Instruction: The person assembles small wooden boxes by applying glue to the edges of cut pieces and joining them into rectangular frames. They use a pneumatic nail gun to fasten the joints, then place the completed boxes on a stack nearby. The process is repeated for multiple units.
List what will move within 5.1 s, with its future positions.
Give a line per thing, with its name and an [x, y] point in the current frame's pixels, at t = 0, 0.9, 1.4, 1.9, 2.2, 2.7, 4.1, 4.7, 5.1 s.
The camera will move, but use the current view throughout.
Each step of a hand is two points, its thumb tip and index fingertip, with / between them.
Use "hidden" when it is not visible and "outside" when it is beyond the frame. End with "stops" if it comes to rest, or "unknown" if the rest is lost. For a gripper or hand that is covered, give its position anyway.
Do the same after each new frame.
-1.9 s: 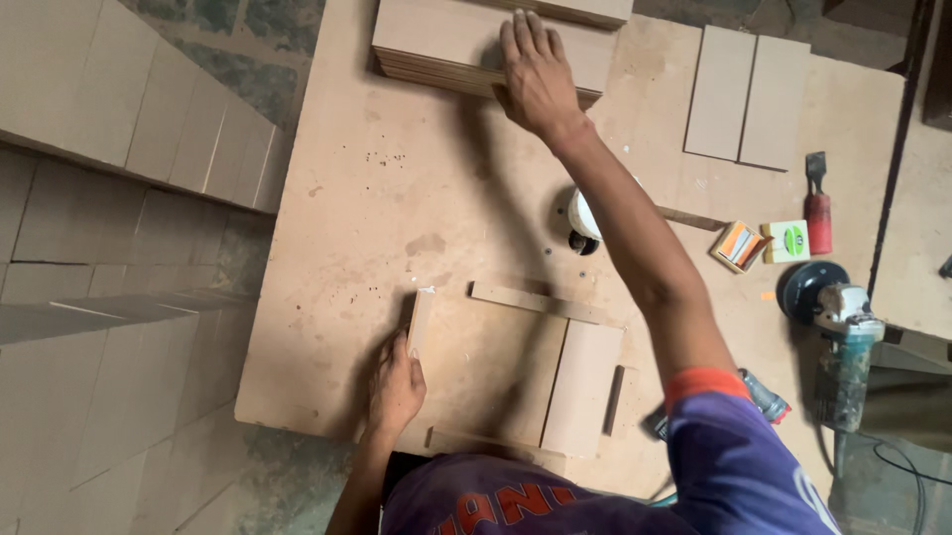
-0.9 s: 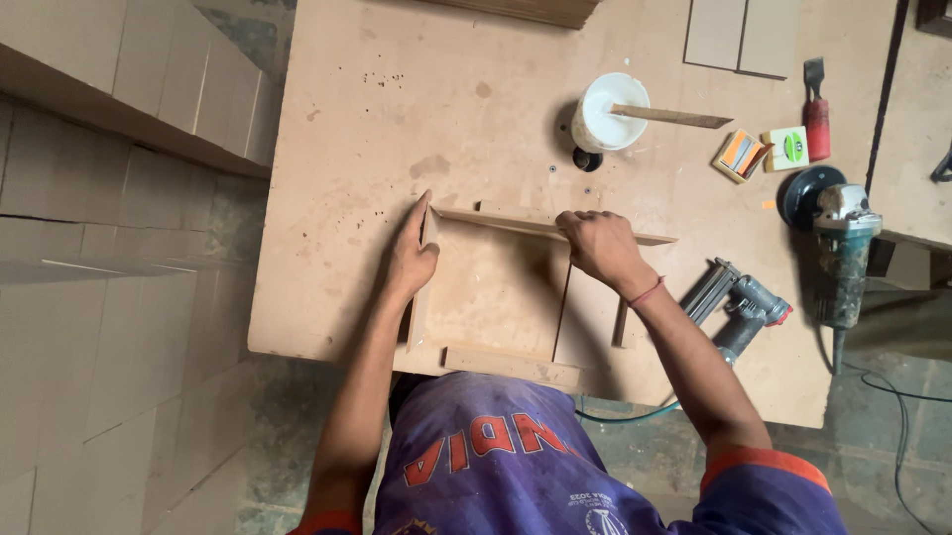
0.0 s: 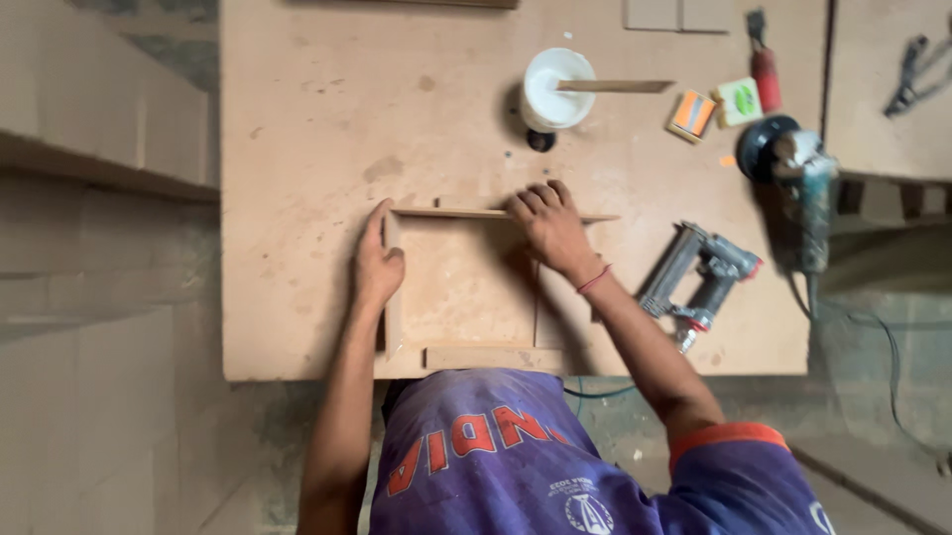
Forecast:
short MDF side panel: [391, 285] [392, 271] [392, 269] [393, 268] [394, 268] [391, 266] [395, 283] [399, 263] [400, 260]
short MDF side panel: [564, 308] [567, 272] [571, 280] [600, 323] [656, 313] [596, 322] [581, 334] [586, 302] [614, 293]
long MDF side panel: [503, 215] [507, 199] [506, 197] [508, 200] [508, 200] [508, 200] [502, 211] [508, 194] [507, 191]
left hand: [390, 252]/[385, 201] [393, 238]/[387, 186] [392, 236]/[386, 184] [394, 235]/[390, 185] [394, 232]/[391, 181] [392, 233]/[391, 183] [394, 244]/[387, 192] [403, 226]/[395, 177] [404, 223]/[398, 175]
right hand: [525, 226]/[515, 199] [539, 261]/[584, 241] [574, 240]/[579, 245] [597, 268]/[599, 274] [689, 263]/[619, 262] [594, 320]/[602, 321] [529, 225]/[523, 209] [573, 316]/[621, 280] [617, 276]/[636, 258]

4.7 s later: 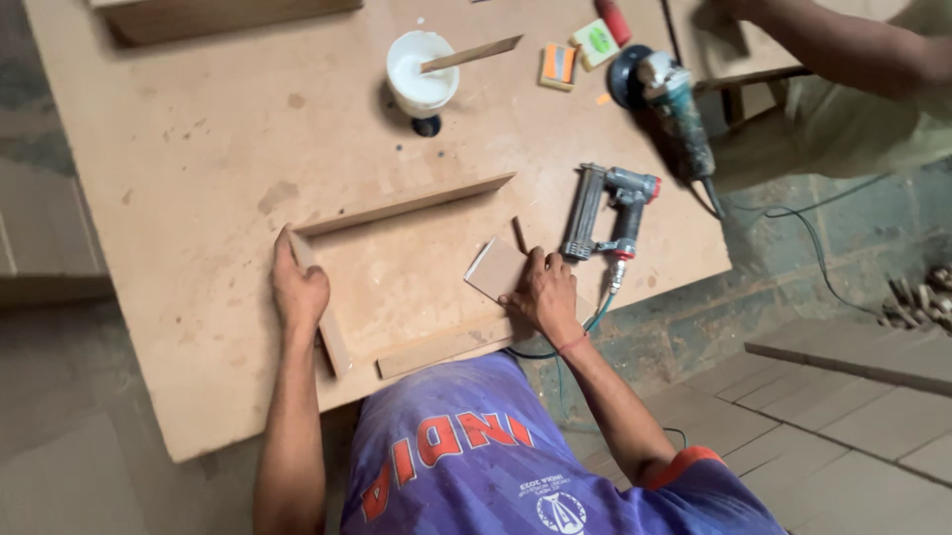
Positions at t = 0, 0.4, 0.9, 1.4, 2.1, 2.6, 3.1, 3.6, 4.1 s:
short MDF side panel: [321, 306] [321, 303] [325, 303] [323, 303] [328, 311] [321, 328] [320, 377] [296, 368] [296, 368]
short MDF side panel: [513, 285] [540, 268] [531, 239] [531, 243] [529, 251] [522, 267] [502, 305] stops
long MDF side panel: [405, 207] [401, 205] [409, 202] [413, 204] [424, 209] [426, 220] [429, 258] [383, 236] [383, 236]
left hand: [310, 269]/[285, 224] [309, 266]/[288, 222] [313, 268]/[292, 222] [312, 270]/[292, 223] [314, 277]/[294, 231] [287, 274]/[268, 246] [287, 305]/[292, 294] [192, 354]/[188, 339] [176, 315]/[164, 303]
right hand: [505, 302]/[537, 255] [536, 251]/[547, 229] [531, 228]/[522, 172] [529, 231]/[521, 171] [528, 229]/[515, 181] [507, 211]/[534, 153] [248, 73]/outside outside outside

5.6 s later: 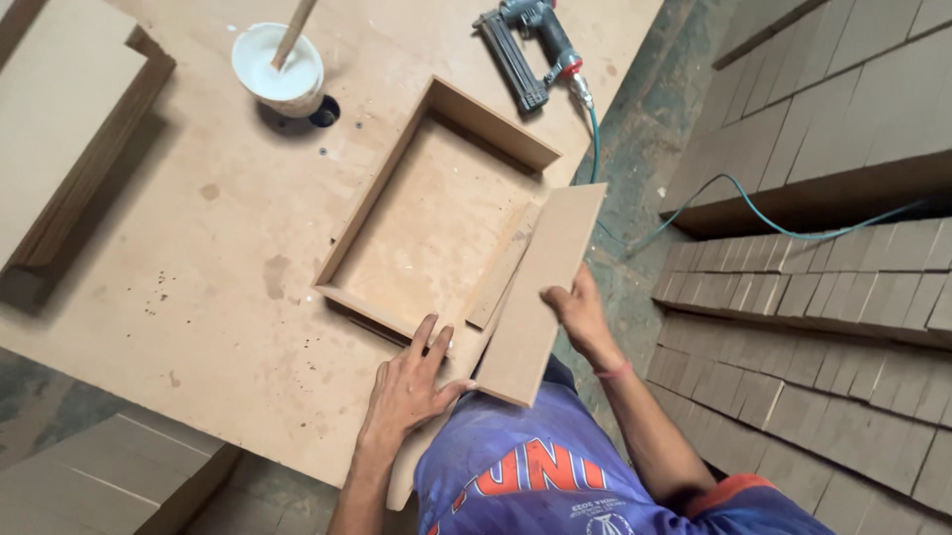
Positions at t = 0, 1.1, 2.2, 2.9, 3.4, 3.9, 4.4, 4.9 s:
short MDF side panel: [375, 318] [386, 325] [387, 327] [392, 305] [394, 305] [417, 345] stops
short MDF side panel: [494, 128] [494, 128] [494, 128] [494, 128] [494, 128] [547, 147] [549, 160] [556, 167]
long MDF side panel: [540, 294] [521, 266] [527, 254] [528, 248] [539, 254] [561, 309] [559, 294] [566, 284]
left hand: [472, 382]/[447, 327] [476, 382]/[452, 349] [473, 374]/[457, 358] [471, 355]/[461, 339] [482, 351]/[454, 314] [640, 217]/[618, 168] [619, 199]/[599, 184] [619, 199]/[595, 173]
right hand: [548, 292]/[551, 260] [521, 260]/[536, 233] [518, 264]/[548, 233] [499, 317]/[499, 309] [541, 278]/[533, 262] [629, 200]/[628, 189] [614, 200]/[608, 194] [610, 199]/[605, 194]

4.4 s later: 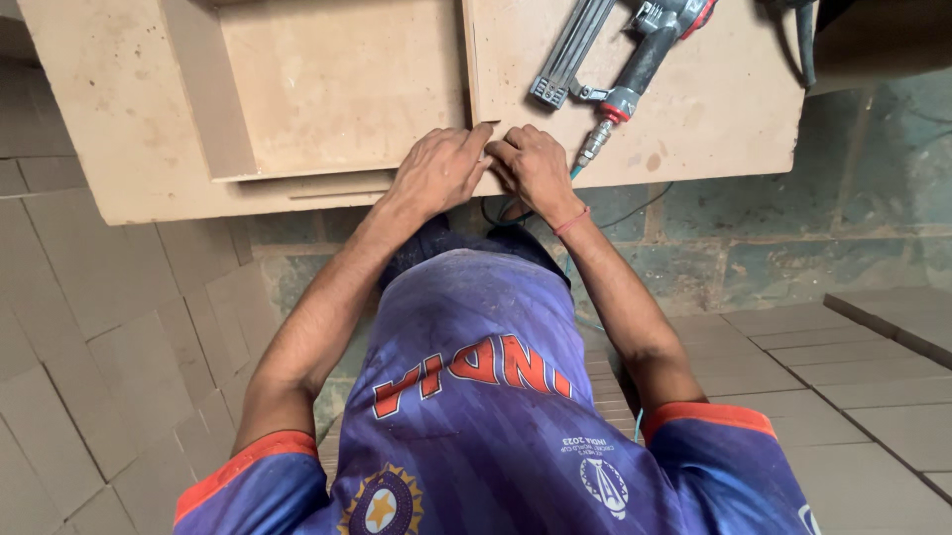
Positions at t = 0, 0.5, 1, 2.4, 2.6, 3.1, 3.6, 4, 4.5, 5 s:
short MDF side panel: [472, 62] [495, 79] [501, 86] [493, 85] [493, 82] [491, 83] [492, 83] [490, 83] [485, 84] [482, 84]
gray and red pneumatic nail gun: [622, 42] [622, 42] [622, 42] [547, 177] stops
left hand: [487, 161]/[484, 131] [489, 163]/[491, 117] [490, 163]/[495, 112] [487, 163]/[478, 109] stops
right hand: [493, 164]/[493, 153] [493, 161]/[494, 152] [495, 163]/[496, 157] [557, 195]/[552, 188] stops

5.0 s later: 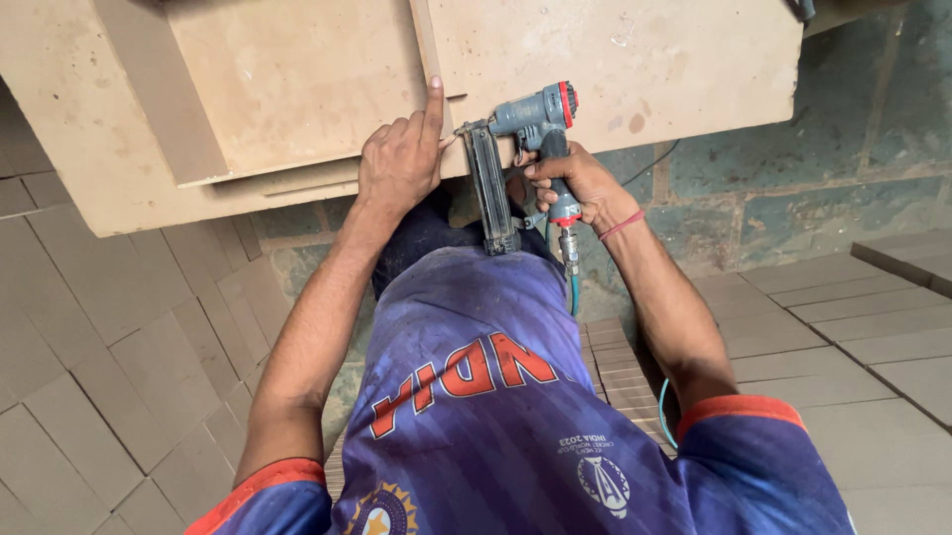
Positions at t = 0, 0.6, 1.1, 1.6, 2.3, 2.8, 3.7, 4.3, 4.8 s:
short MDF side panel: [424, 52] [427, 47] [419, 48] [410, 53] [407, 55] [340, 118] stops
long MDF side panel: [312, 163] [307, 158] [306, 159] [303, 160] [302, 159] [289, 172] stops
gray and red pneumatic nail gun: [524, 152] [525, 151] [530, 153] [530, 154] [534, 142] [508, 182] [510, 176] [513, 180] [515, 185]
left hand: [447, 145]/[432, 79] [441, 145]/[450, 88] [433, 140]/[439, 83] [426, 142]/[436, 86] [428, 133]/[430, 77] [462, 167]/[479, 171] [481, 163]/[472, 165] [484, 170]/[469, 178] [486, 177]/[469, 184]
right hand: [529, 173]/[522, 163] [535, 176]/[527, 161] [540, 182]/[530, 165] [541, 190]/[530, 168] [548, 168]/[541, 151] [534, 251]/[505, 175] [533, 238]/[508, 170] [544, 252]/[512, 176] [543, 258]/[515, 183]

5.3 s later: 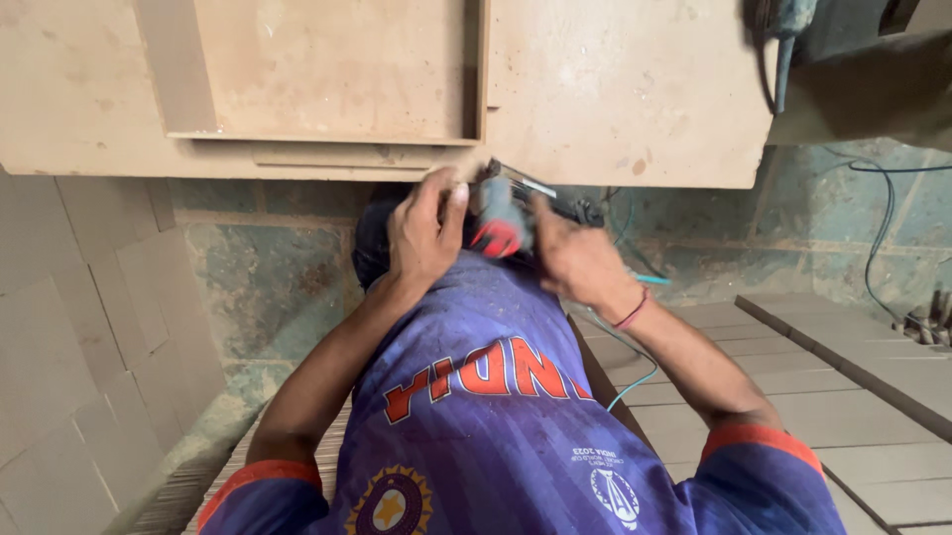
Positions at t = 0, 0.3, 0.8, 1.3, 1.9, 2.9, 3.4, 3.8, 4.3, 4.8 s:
short MDF side panel: [478, 67] [478, 67] [478, 67] outside outside outside outside outside outside outside
long MDF side panel: [323, 138] [355, 174] [388, 202] [316, 175] stops
gray and red pneumatic nail gun: [518, 213] [615, 176] [661, 137] [547, 77] [520, 69] [517, 74] [528, 60] [530, 62] [539, 55] outside
left hand: [462, 190]/[451, 168] [474, 202]/[481, 167] [497, 203]/[513, 185] [467, 19]/outside [460, 4]/outside outside [477, 5]/outside outside [475, 2]/outside [494, 38]/outside
right hand: [542, 279]/[537, 188] [605, 198]/[633, 165] [657, 153]/[675, 139] [549, 75]/[542, 78] [527, 80]/[520, 71] [526, 90]/[519, 74] [530, 78]/[529, 61] [533, 81]/[532, 65] [539, 72]/[538, 53] outside

